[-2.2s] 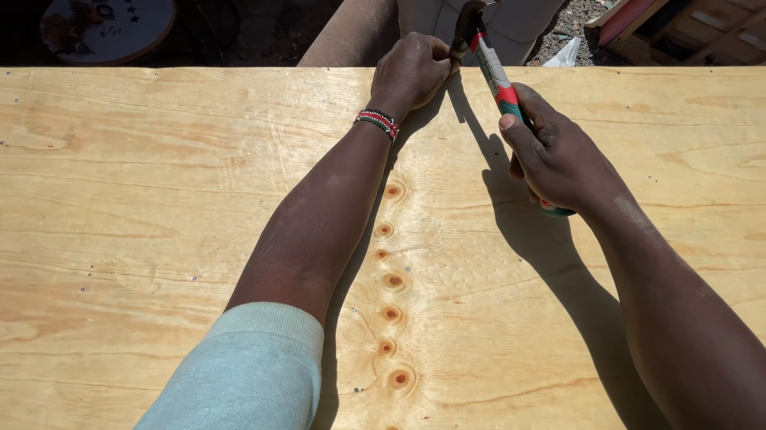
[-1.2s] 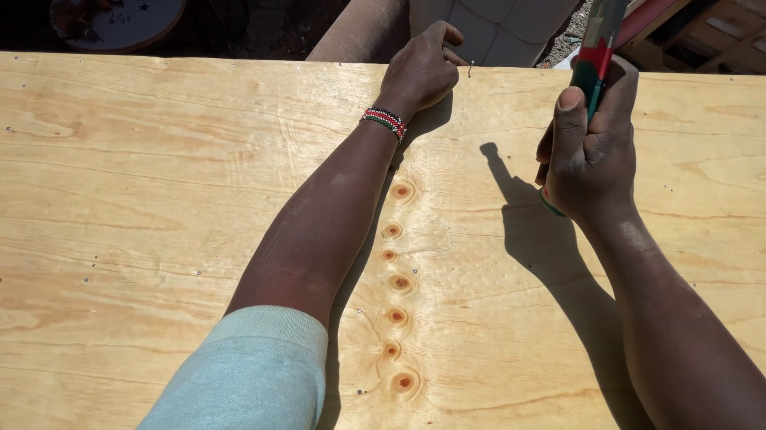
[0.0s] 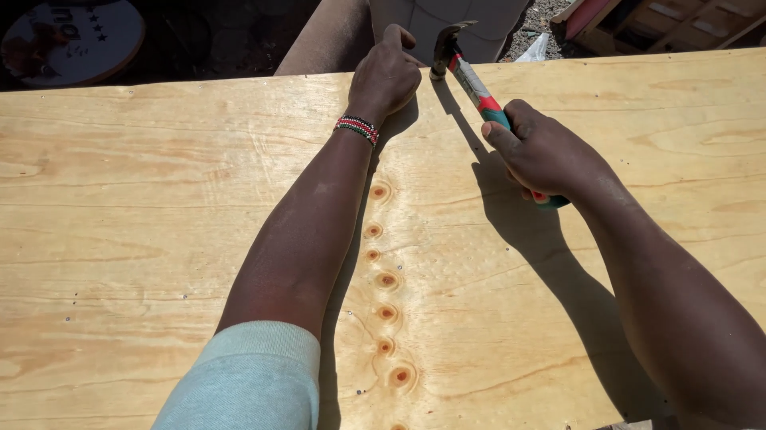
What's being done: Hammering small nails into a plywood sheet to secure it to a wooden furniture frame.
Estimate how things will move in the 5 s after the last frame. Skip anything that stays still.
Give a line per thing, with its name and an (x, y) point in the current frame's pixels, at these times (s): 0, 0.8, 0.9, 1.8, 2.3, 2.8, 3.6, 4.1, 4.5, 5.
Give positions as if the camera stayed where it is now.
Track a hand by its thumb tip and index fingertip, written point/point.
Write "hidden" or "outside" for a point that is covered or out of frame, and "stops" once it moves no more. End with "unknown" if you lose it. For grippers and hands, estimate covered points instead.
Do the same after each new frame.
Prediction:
claw hammer with teal and red handle: (486, 104) (589, 265) (591, 263) (594, 276) (643, 298) outside (759, 81) (743, 79) (761, 75) outside
small steel nail: hidden hidden (285, 162) (339, 244) (557, 150) (645, 63) (650, 61) (649, 60) (646, 66) (644, 63)
left hand: (403, 71)/(414, 48) (353, 132)/(356, 124) (302, 171)/(304, 171) (326, 239)/(329, 229) (537, 148)/(551, 143) (626, 59)/(631, 61) (632, 57)/(633, 60) (632, 60)/(631, 65) (629, 62)/(631, 66) (611, 56)/(613, 42)
right hand: (490, 129)/(506, 147) (565, 298)/(561, 295) (568, 297)/(563, 292) (566, 304)/(562, 297) (630, 339)/(615, 324) outside (749, 106)/(735, 120) (739, 101)/(726, 114) (756, 95)/(748, 104) outside

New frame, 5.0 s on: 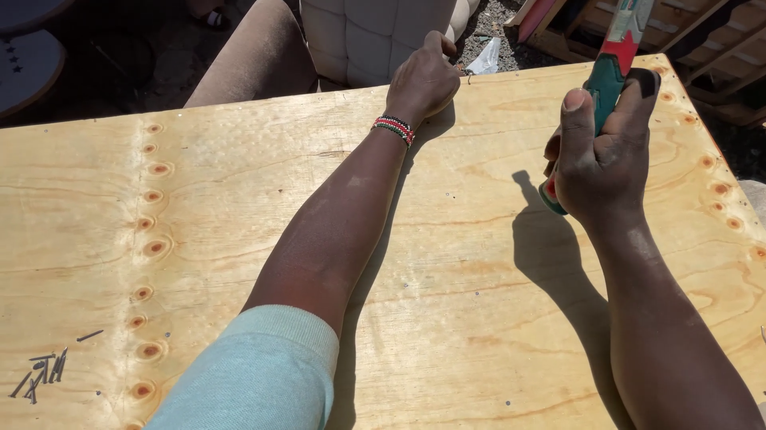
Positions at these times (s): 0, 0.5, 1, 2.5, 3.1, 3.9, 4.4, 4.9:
claw hammer with teal and red handle: (616, 55) (559, 89) (507, 115) hidden (656, 120) (692, 118) (627, 100) (598, 110)
left hand: (443, 75)/(448, 61) (440, 74)/(442, 54) (435, 74)/(440, 53) (53, 368)/(46, 352) (54, 320)/(30, 337) (541, 63)/(544, 64) (551, 69)/(552, 73) (548, 71)/(550, 73)
right hand: (568, 104)/(616, 91) (523, 126)/(549, 133) (507, 130)/(523, 148) unknown

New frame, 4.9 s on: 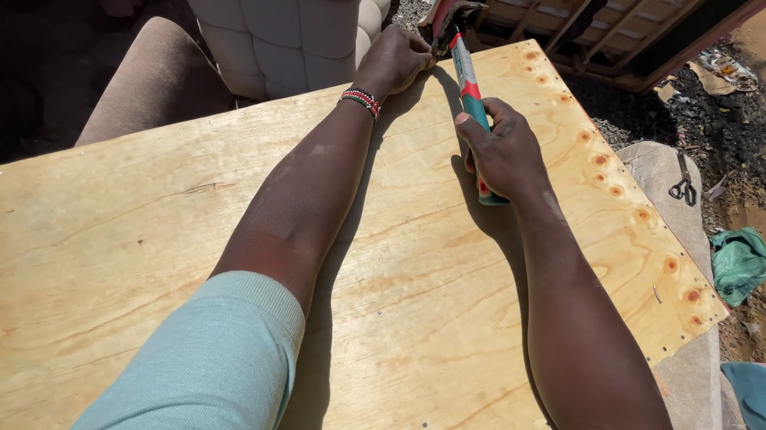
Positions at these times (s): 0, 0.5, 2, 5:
claw hammer with teal and red handle: (470, 93) (477, 69) (471, 93) hidden
left hand: (432, 59)/(435, 61) (433, 61)/(436, 67) (406, 61)/(413, 51) outside
right hand: (460, 113)/(460, 115) (462, 98)/(462, 86) (469, 126)/(477, 127) unknown

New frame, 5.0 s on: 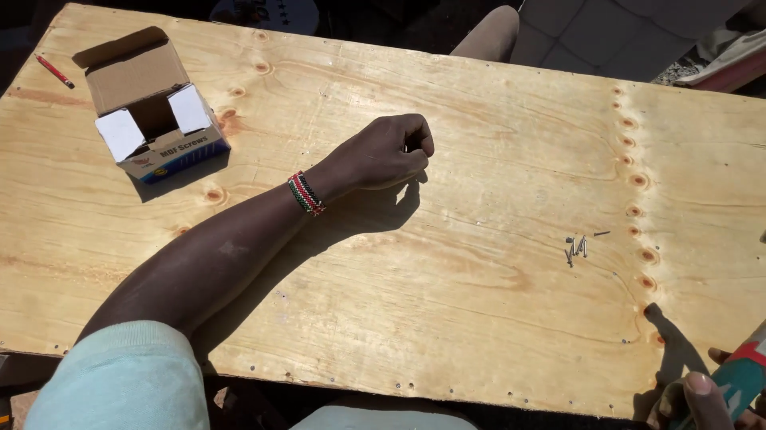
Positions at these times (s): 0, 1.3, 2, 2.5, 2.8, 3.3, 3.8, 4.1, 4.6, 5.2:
claw hammer with teal and red handle: hidden (733, 293) (669, 71) (753, 31) (672, 89) (744, 41) (627, 113) (633, 113) (732, 250) outside
left hand: (419, 161)/(426, 159) (580, 69)/(586, 77) (583, 71)/(586, 79) (569, 74)/(581, 68) (557, 72)/(573, 51) (555, 71)/(572, 41) (560, 68)/(572, 42) (558, 69)/(575, 42) (636, 207)/(637, 204) (595, 223)/(590, 227)

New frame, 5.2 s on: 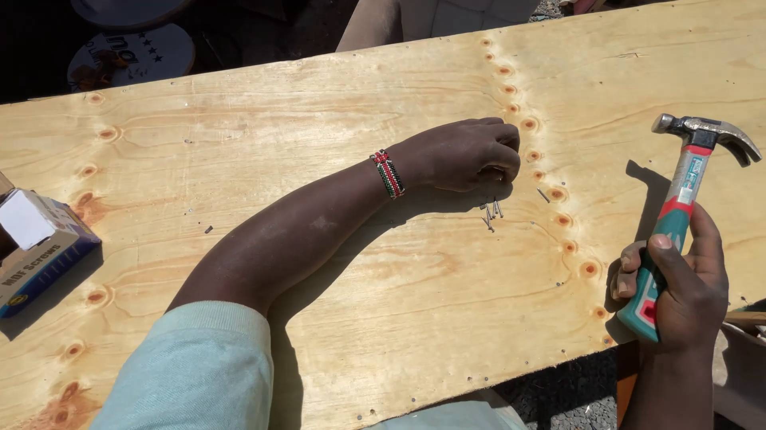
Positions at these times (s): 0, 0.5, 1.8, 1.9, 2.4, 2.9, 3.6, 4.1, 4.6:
claw hammer with teal and red handle: (676, 210) (682, 214) (707, 321) (741, 360) (723, 422) outside outside (744, 429) outside
small steel nail: hidden hidden (567, 291) (620, 318) (680, 364) outside outside outside outside
left hand: (499, 177)/(496, 183) (537, 191)/(532, 190) (580, 296)/(560, 278) (626, 330)/(603, 312) (688, 366)/(683, 365) outside outside outside outside
right hand: (656, 239)/(689, 195) (661, 241)/(694, 201) (702, 374)/(711, 300) (728, 402)/(729, 341) outside/(717, 422) outside outside unknown

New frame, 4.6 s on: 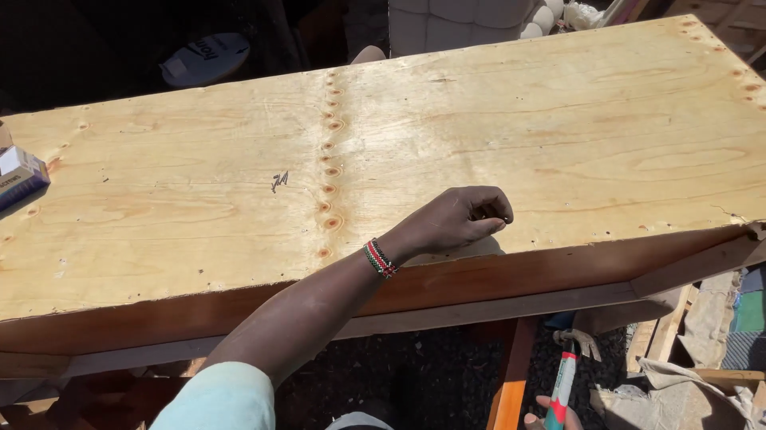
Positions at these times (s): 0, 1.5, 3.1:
claw hammer with teal and red handle: (558, 407) outside outside
small steel nail: (504, 221) outside hidden
left hand: (501, 223)/(507, 224) (760, 226)/(759, 229) (738, 190)/outside
right hand: (537, 410)/(545, 397) outside outside

